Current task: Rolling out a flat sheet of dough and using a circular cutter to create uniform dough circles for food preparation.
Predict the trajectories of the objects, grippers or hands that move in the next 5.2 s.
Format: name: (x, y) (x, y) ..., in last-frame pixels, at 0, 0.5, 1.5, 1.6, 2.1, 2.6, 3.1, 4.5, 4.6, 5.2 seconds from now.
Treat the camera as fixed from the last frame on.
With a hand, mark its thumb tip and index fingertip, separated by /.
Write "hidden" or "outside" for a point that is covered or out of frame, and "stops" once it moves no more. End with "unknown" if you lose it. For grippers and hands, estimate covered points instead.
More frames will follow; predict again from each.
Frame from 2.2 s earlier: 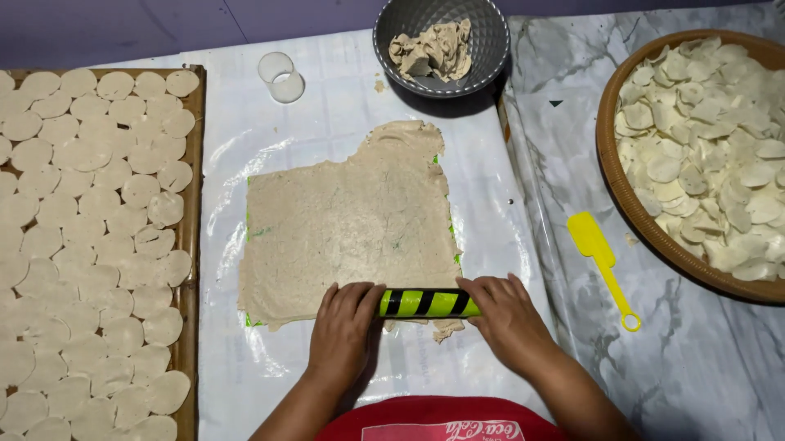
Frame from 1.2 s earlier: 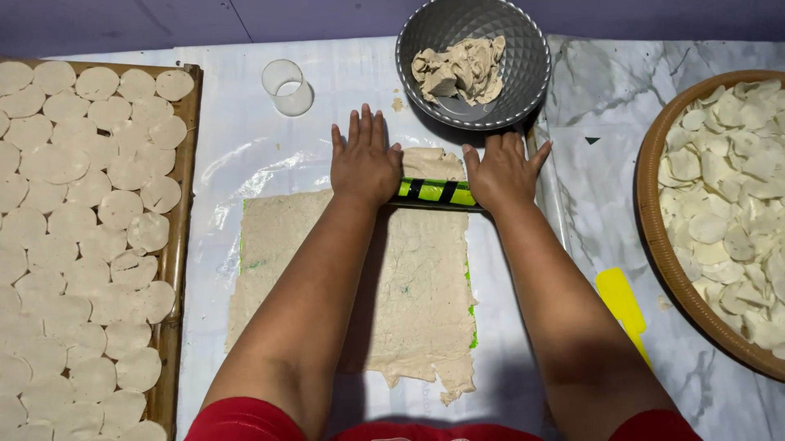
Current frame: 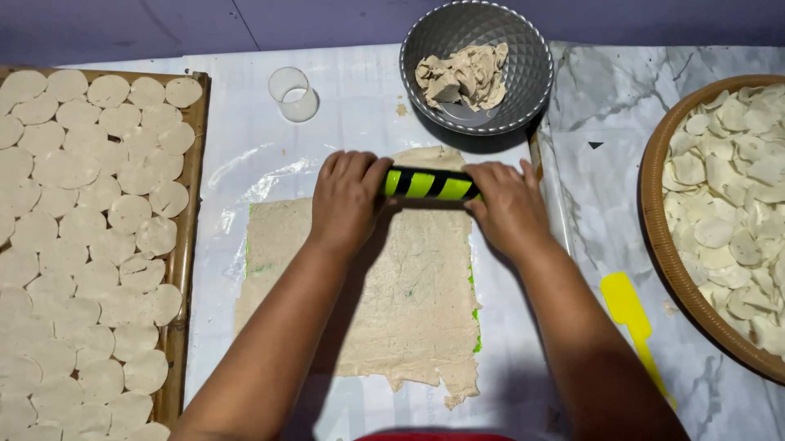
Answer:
green and black striped rolling pin: (427, 185) (414, 204) (391, 243) (394, 252) (390, 306) (395, 259) (390, 307) (395, 288) (391, 298) (387, 351)
left hand: (397, 206)/(386, 164) (375, 179)/(365, 151) (344, 184)/(308, 144) (349, 199)/(315, 158) (344, 323)/(328, 282) (348, 223)/(331, 192) (346, 327)/(332, 287) (358, 275)/(342, 242) (350, 284)/(346, 265) (346, 357)/(335, 317)
right hand: (468, 207)/(466, 168) (439, 191)/(463, 164) (415, 260)/(424, 225) (417, 214)/(425, 192) (423, 321)/(445, 269) (417, 222)/(434, 180) (421, 319)/(441, 270) (415, 299)/(429, 247) (414, 323)/(427, 268) (418, 357)/(427, 311)

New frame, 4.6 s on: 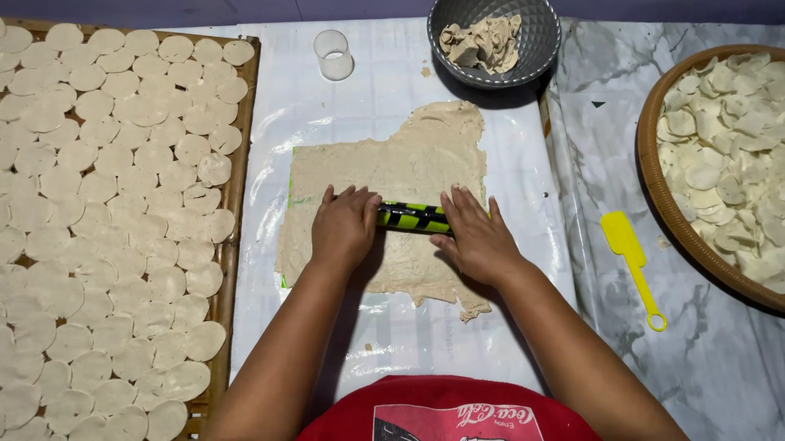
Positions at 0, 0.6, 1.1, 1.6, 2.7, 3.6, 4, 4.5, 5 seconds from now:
green and black striped rolling pin: (413, 218) (409, 261) (378, 249) (347, 173) (339, 171) (342, 212) (346, 225) (341, 259) (352, 279)
left hand: (379, 200)/(374, 191) (374, 262)/(366, 227) (336, 267)/(326, 229) (310, 128)/(293, 108) (294, 126)/(278, 106) (283, 209)/(269, 185) (299, 199)/(283, 169) (293, 273)/(280, 241) (306, 278)/(294, 246)
right hand: (433, 239)/(445, 196) (436, 270)/(445, 228) (434, 269)/(421, 230) (375, 162)/(381, 136) (362, 139)/(370, 110) (361, 213)/(370, 178) (370, 200)/(374, 169) (373, 272)/(364, 234) (380, 287)/(372, 246)

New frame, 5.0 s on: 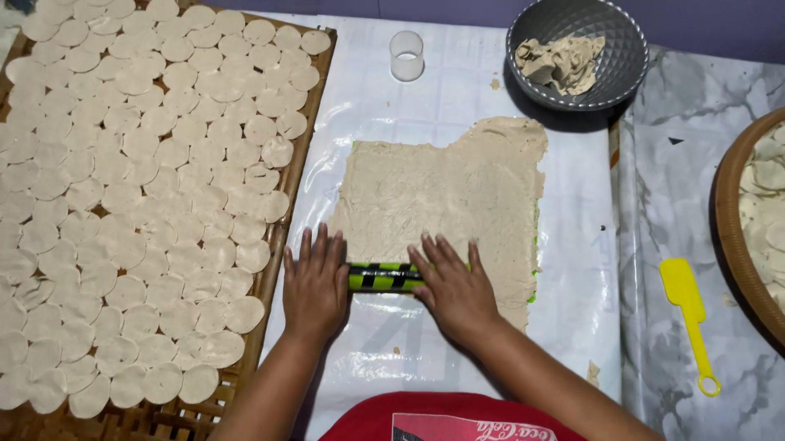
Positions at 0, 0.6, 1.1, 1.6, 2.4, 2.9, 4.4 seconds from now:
green and black striped rolling pin: (390, 278) (583, 215) (608, 175) stops
clear plastic circular cutter: (406, 56) (406, 56) (406, 56) (403, 88) (332, 259) (317, 280) (362, 276)
left hand: (344, 269)/(338, 236) (359, 287)/(341, 249) (361, 289)/(328, 251) (317, 278)/(300, 246) (307, 270)/(295, 236) (314, 278)/(303, 245) (307, 280)/(299, 246)
right hand: (416, 290)/(413, 247) (570, 260)/(617, 236) (495, 149)/(507, 119) (417, 112)/(416, 103) (362, 273)/(359, 264) (319, 270)/(330, 239) (361, 267)/(374, 248)

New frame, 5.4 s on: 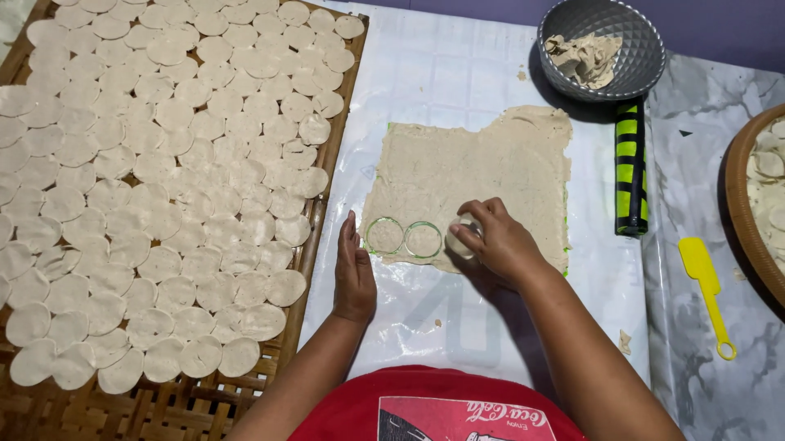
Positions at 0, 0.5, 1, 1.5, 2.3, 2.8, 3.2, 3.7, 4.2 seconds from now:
clear plastic circular cutter: (464, 236) (461, 244) (466, 238) (501, 254) (501, 254) (543, 263) (539, 266) (567, 236) (551, 231)
left hand: (360, 246)/(349, 216) (363, 247)/(351, 217) (353, 243)/(351, 216) (363, 238)/(354, 256) stops
right hand: (452, 227)/(462, 217) (443, 243)/(454, 233) (458, 230)/(466, 220) (488, 246)/(497, 236) (493, 246)/(503, 234) (534, 254)/(543, 243) (528, 256)/(538, 246) (559, 220)/(570, 214) (540, 216)/(551, 211)

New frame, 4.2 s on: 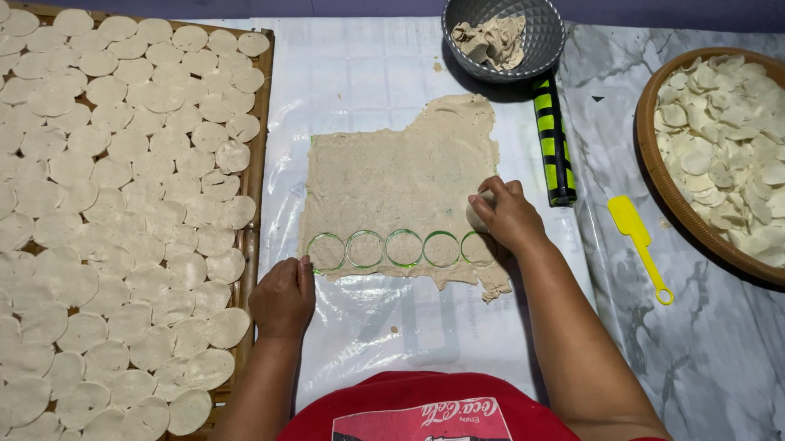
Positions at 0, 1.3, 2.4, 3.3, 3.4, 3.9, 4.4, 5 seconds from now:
clear plastic circular cutter: (483, 212) (446, 214) (417, 213) (411, 213) (411, 211) (374, 216) (373, 212) (340, 213)
right hand: (470, 200)/(480, 193) (431, 203)/(442, 195) (403, 200)/(416, 192) (396, 202)/(408, 196) (396, 200)/(408, 192) (357, 211)/(367, 199) (356, 205)/(368, 196) (321, 203)/(333, 189)

